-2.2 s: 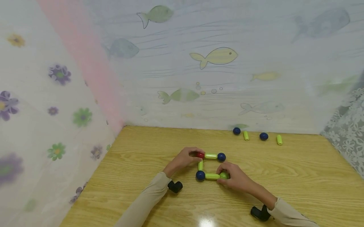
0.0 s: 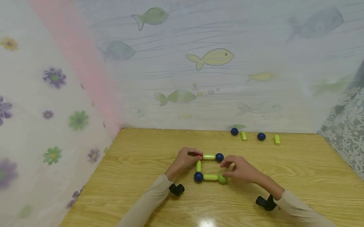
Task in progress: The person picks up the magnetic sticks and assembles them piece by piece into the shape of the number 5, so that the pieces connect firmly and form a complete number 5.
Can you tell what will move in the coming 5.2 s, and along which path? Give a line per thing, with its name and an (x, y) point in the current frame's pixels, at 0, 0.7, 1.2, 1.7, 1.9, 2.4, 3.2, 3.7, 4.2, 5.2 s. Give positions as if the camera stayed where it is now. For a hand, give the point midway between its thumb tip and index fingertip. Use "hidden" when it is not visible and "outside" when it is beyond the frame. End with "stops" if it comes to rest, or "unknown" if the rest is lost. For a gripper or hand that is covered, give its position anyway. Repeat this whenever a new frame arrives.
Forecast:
lime green magnetic stick: (244, 136) (244, 136) (243, 136) (245, 140) (247, 143) (249, 153) (243, 176) (236, 186) (227, 192) (223, 192)
right hand: (220, 171) (239, 142) (242, 134) (245, 142) (245, 144) (246, 151) (240, 171) (233, 182) (225, 187) (220, 187)

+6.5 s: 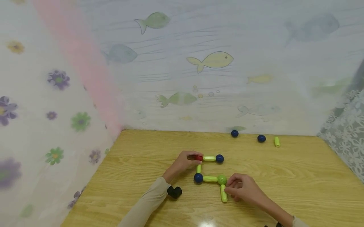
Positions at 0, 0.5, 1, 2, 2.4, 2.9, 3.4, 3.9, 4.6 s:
magnetic stick and ball assembly: (210, 179) (210, 179) (210, 180) (210, 173) (210, 170) stops
lime green magnetic stick: (224, 193) (224, 193) (224, 193) (223, 186) (223, 182) stops
dark blue magnetic ball: (262, 139) (262, 139) (262, 139) (257, 146) (256, 154) (250, 165) (244, 175) (231, 191) (206, 209)
left hand: (201, 159) (201, 159) (201, 159) (201, 154) (201, 152) stops
right hand: (224, 186) (244, 166) (257, 144) (255, 145) (254, 152) (250, 163) (242, 173) (231, 187) (198, 212)

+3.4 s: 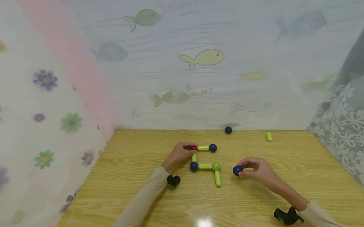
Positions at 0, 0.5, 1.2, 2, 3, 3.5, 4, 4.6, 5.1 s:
dark blue magnetic ball: (238, 170) (226, 186) (201, 205) (222, 191) (221, 187) stops
lime green magnetic stick: (269, 137) (269, 137) (269, 137) (269, 137) (269, 137) (269, 137) (269, 137) (266, 136) (255, 139)
right hand: (236, 169) (226, 183) (194, 209) (211, 187) (215, 180) (244, 156) (266, 139) (267, 138) (255, 141)

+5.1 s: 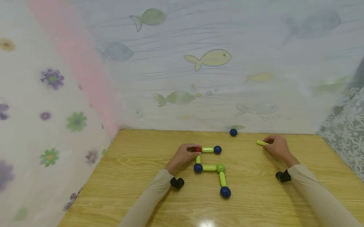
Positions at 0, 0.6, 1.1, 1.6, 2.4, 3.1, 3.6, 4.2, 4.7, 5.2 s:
lime green magnetic stick: (262, 143) (253, 151) (244, 158) (235, 168) (214, 186) (210, 192) (212, 192) stops
right hand: (261, 145) (251, 152) (243, 158) (234, 168) (212, 186) (209, 193) (211, 193) stops

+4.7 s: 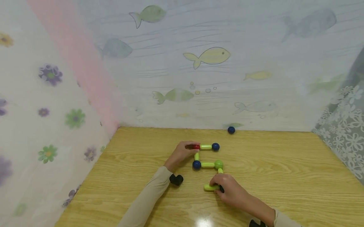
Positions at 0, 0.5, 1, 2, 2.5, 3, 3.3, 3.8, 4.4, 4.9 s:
dark blue magnetic ball: (231, 130) (231, 130) (231, 130) (231, 130) (230, 132) (231, 139) (229, 146) (218, 161) (205, 176) (200, 184)
right hand: (210, 189) (210, 189) (209, 182) (230, 133) (227, 132) (228, 138) (226, 145) (216, 161) (201, 176) (197, 186)

